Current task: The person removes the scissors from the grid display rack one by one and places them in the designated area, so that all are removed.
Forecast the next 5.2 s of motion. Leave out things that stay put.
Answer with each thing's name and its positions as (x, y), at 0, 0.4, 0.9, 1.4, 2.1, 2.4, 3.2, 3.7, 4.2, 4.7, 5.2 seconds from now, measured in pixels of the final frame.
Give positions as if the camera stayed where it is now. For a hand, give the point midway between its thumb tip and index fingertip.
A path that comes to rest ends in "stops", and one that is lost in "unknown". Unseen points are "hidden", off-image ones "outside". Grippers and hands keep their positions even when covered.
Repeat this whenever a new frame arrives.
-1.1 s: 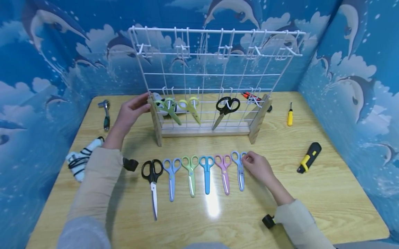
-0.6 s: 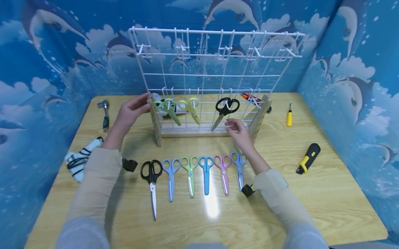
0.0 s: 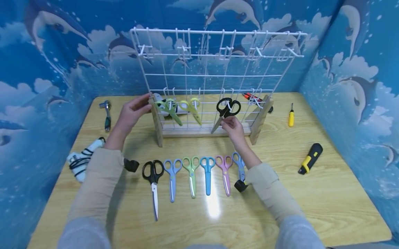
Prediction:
large black-handled scissors: (224, 114) (227, 119) (240, 125) (263, 147) (265, 169) (263, 171) (260, 167) stops
right hand: (222, 121) (226, 125) (241, 133) (265, 153) (266, 173) (264, 174) (266, 159) (225, 127) (199, 114) (193, 119) (196, 124)

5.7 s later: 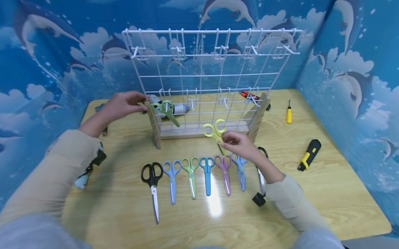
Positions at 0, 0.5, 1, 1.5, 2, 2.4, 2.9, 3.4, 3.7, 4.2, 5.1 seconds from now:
yellow scissors: (218, 137) (273, 149) (282, 165) (278, 165) stops
green scissors: (169, 113) (169, 113) (169, 113) (169, 113) (169, 113) (169, 113) (169, 113) (167, 114) (167, 116) (163, 122) (122, 184)
right hand: (221, 142) (273, 154) (283, 166) (281, 168) (283, 166) (253, 148) (190, 130) (172, 116) (169, 117) (165, 127) (121, 185)

